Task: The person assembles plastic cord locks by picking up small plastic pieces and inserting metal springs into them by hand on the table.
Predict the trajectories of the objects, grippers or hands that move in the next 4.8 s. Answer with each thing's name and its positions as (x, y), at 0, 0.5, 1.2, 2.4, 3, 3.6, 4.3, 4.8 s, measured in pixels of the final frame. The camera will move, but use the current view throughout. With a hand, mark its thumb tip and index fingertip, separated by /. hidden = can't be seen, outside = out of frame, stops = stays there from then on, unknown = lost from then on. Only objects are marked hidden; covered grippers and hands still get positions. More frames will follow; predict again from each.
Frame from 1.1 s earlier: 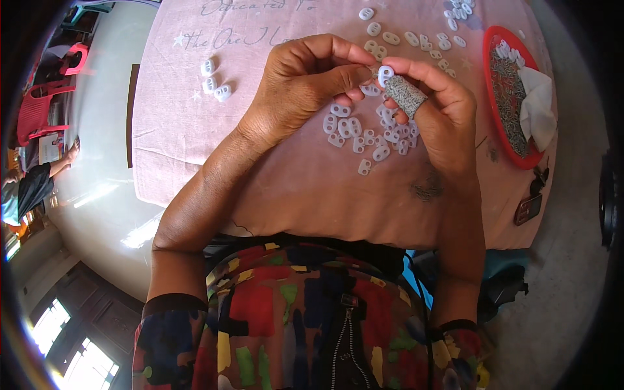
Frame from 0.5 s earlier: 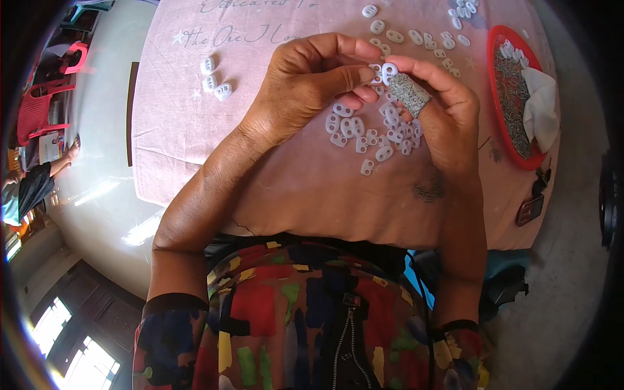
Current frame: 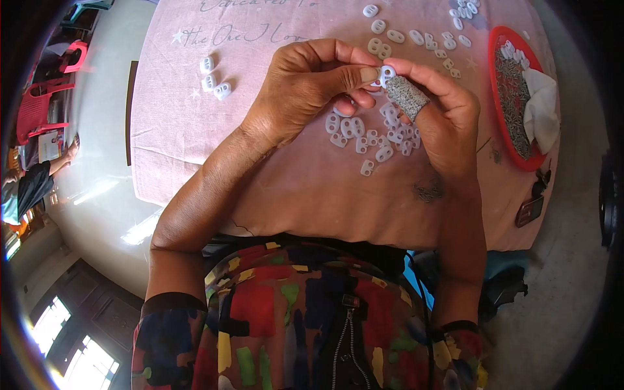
white oval cord lock body: (387, 75) (386, 76) hidden hidden hidden (252, 135) (226, 116) (213, 106)
left hand: (368, 70)/(375, 66) (373, 73)/(376, 70) (384, 67)/(386, 73) (340, 171)/(344, 173) (220, 111)/(231, 119) (250, 131)/(258, 139) (252, 140)/(258, 139) (206, 89)/(201, 76)
right hand: (402, 89)/(390, 62) (401, 89)/(388, 61) (406, 100)/(394, 55) (355, 179)/(339, 154) (380, 170)/(371, 149) (361, 174)/(349, 150) (372, 191)/(359, 169) (432, 176)/(427, 157)

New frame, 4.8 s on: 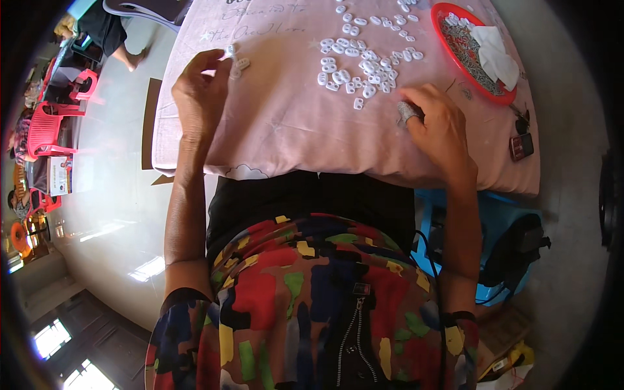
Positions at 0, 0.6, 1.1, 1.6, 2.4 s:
small white plastic plunger: (332, 86) (341, 101) (345, 99) (350, 97) (352, 107)
left hand: (231, 61)/(227, 55) (331, 98)/(334, 86) (336, 103)/(338, 90) (346, 100)/(350, 94) (344, 109)/(353, 98)
right hand: (412, 109)/(402, 94) (422, 96)/(412, 82) (416, 95)/(412, 85) (394, 109)/(388, 95) (381, 117)/(364, 101)

